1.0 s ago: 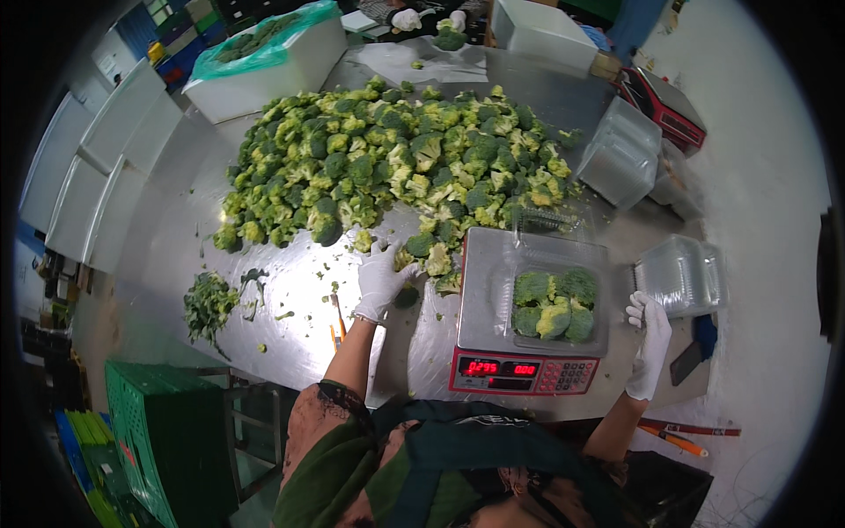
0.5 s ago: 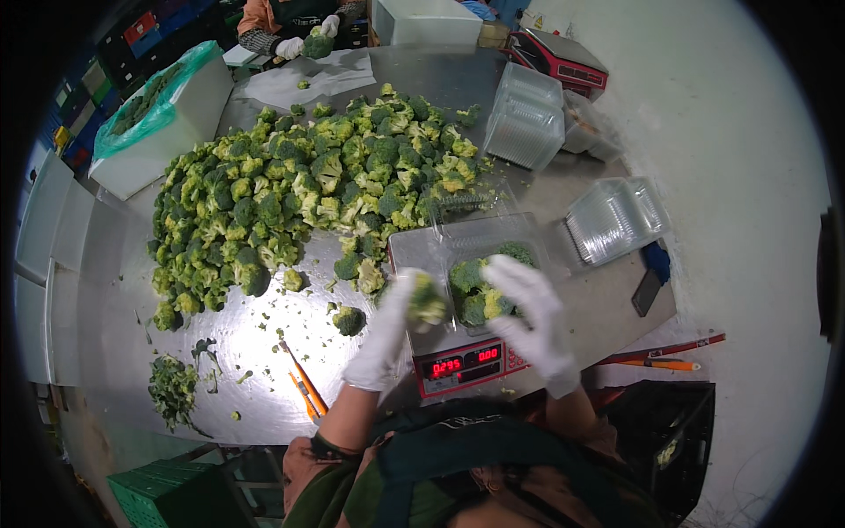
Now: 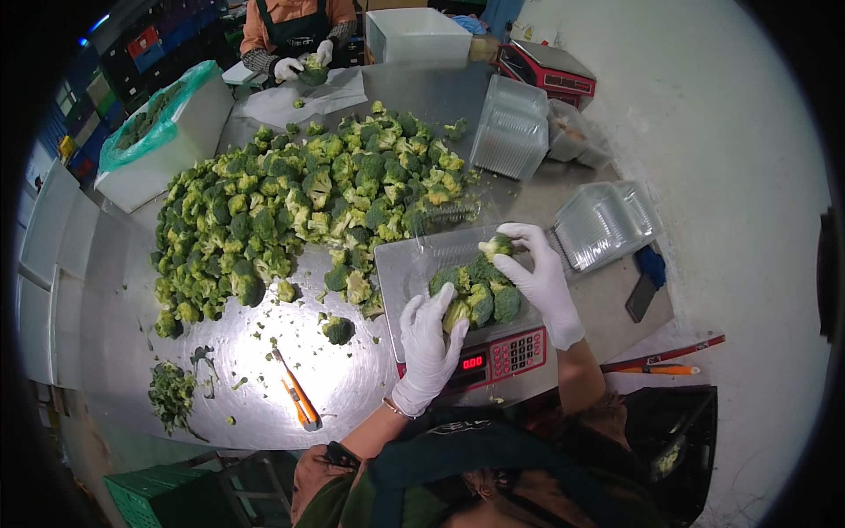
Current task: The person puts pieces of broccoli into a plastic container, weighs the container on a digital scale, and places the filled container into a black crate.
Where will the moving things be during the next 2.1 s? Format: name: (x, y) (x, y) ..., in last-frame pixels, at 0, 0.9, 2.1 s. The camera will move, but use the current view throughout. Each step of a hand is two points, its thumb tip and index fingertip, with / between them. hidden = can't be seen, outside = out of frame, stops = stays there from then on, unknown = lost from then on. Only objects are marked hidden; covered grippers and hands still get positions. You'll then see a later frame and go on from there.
small yellow-green broccoli floret: (496, 247) (459, 263) (463, 263)
left hand: (460, 322)/(451, 291) (436, 313)/(434, 294) (444, 327)/(423, 296)
right hand: (495, 258)/(504, 231) (463, 270)/(465, 263) (511, 198)/(498, 208)

